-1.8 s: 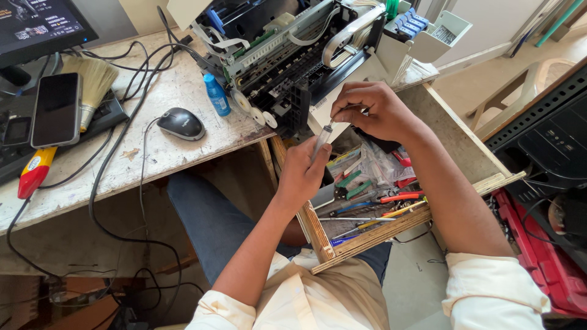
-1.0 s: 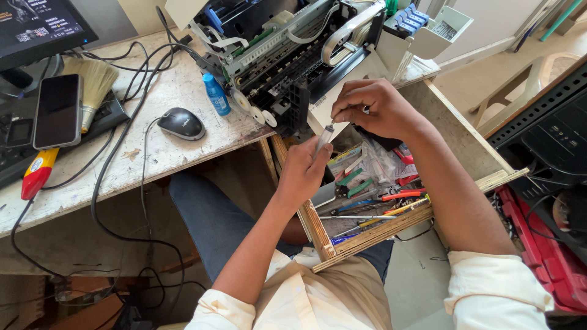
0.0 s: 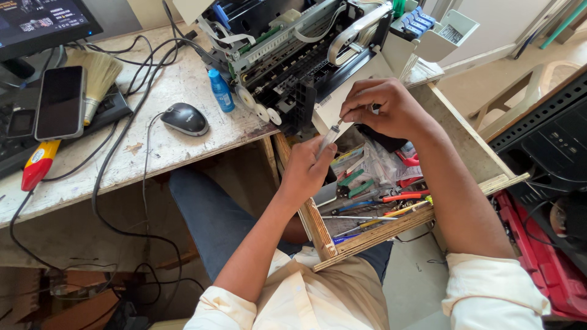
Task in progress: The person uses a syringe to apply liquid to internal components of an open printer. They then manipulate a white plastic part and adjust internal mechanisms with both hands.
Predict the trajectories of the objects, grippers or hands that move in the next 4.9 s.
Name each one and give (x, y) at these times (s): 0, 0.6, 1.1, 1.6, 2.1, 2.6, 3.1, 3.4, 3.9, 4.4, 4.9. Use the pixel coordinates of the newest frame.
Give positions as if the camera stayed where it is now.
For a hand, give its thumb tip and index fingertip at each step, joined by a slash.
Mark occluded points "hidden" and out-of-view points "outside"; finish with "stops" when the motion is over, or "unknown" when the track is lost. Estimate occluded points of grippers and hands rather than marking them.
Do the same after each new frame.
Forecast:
clear plastic syringe with short tube: (327, 140) (328, 141) (329, 140) (330, 142) (331, 141) (329, 142) (341, 151) (330, 142) (338, 127) (350, 117) (351, 115)
left hand: (334, 143)/(329, 155) (334, 144)/(330, 153) (334, 145)/(334, 149) (336, 146)/(330, 157) (335, 148)/(332, 157) (336, 148)/(332, 156) (352, 158)/(340, 165) (344, 146)/(337, 152) (348, 151)/(334, 160) (355, 132)/(340, 99) (349, 123)/(342, 107)
right hand: (348, 117)/(343, 114) (349, 118)/(342, 116) (351, 118)/(344, 117) (349, 119)/(344, 117) (348, 120)/(343, 115) (347, 122)/(341, 115) (328, 129)/(320, 93) (332, 135)/(327, 102) (355, 144)/(360, 131) (366, 106)/(364, 110) (374, 118)/(371, 103)

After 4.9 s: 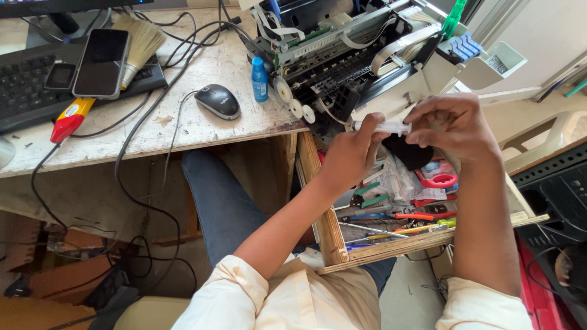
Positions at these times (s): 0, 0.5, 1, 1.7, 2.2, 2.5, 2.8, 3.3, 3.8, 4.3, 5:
clear plastic syringe with short tube: (387, 127) (392, 131) (391, 130) (390, 126) (400, 120) (384, 119) (389, 117) (395, 102) stops
left hand: (383, 135)/(380, 119) (383, 137)/(380, 124) (378, 137)/(376, 122) (376, 137)/(378, 119) (373, 135)/(372, 117) (370, 133)/(369, 115) (372, 131)/(368, 113) (367, 126)/(361, 103) stops
right hand: (410, 135)/(410, 120) (419, 144)/(429, 130) (430, 131)/(425, 128) (411, 137)/(415, 117) (433, 125)/(438, 104) (390, 124)/(396, 105) (412, 113)/(417, 102) (425, 94)/(427, 87) stops

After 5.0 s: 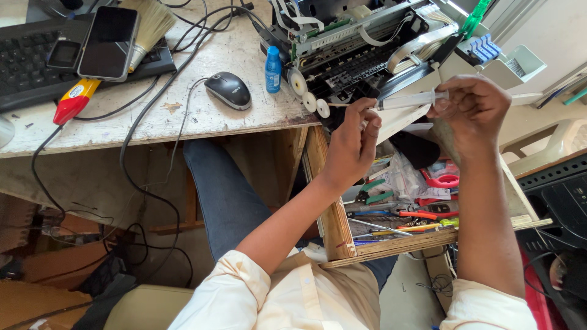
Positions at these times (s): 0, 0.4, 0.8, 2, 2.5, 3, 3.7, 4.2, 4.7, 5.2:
clear plastic syringe with short tube: (410, 100) (410, 99) (410, 99) (408, 100) (406, 101) (407, 100) (410, 101) (407, 117) (408, 125) (407, 123)
left hand: (379, 122)/(372, 101) (378, 121)/(371, 102) (378, 122)/(372, 102) (377, 122)/(371, 103) (377, 121)/(370, 103) (378, 121)/(371, 103) (380, 123)/(372, 100) (388, 130)/(388, 106) (395, 138)/(399, 118) (389, 133)/(395, 112)
right hand: (438, 96)/(443, 89) (438, 95)/(443, 89) (439, 94)/(444, 88) (436, 97)/(443, 88) (436, 100)/(441, 88) (436, 98)/(442, 87) (438, 97)/(443, 88) (425, 126)/(431, 112) (435, 128)/(438, 119) (428, 132)/(436, 126)

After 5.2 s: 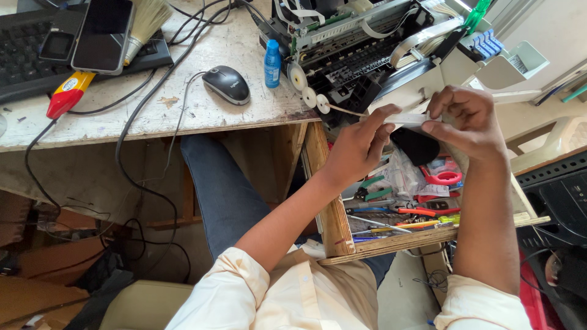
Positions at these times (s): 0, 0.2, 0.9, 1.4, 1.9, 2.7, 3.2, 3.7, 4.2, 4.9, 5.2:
clear plastic syringe with short tube: (409, 119) (408, 118) (418, 125) (427, 119) (500, 53) hidden hidden hidden hidden hidden hidden
left hand: (391, 129)/(398, 107) (392, 130)/(398, 107) (393, 134)/(397, 116) (396, 132)/(401, 106) (409, 177)/(412, 174) (403, 195)/(402, 180) (402, 196)/(402, 179) (413, 175)/(412, 167) (306, 47)/outside (298, 31)/outside (298, 31)/outside
right hand: (430, 128)/(439, 122) (422, 130)/(436, 123) (453, 129)/(468, 127) (416, 139)/(413, 114) (511, 54)/(480, 47) outside/(525, 13) outside/(529, 18) outside/(537, 15) outside/(538, 20) outside/(536, 24) outside/(542, 20)

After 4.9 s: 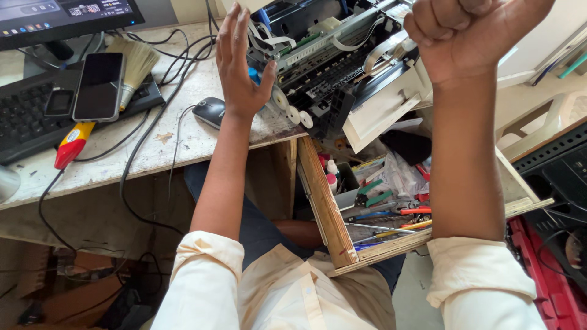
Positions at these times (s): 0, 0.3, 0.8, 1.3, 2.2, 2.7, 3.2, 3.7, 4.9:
right hand: outside/(484, 18) outside/(486, 15) outside/(478, 20) outside/(472, 24) outside/(476, 20) outside/(470, 26) outside/(463, 31) outside/(445, 27) outside/(449, 32)

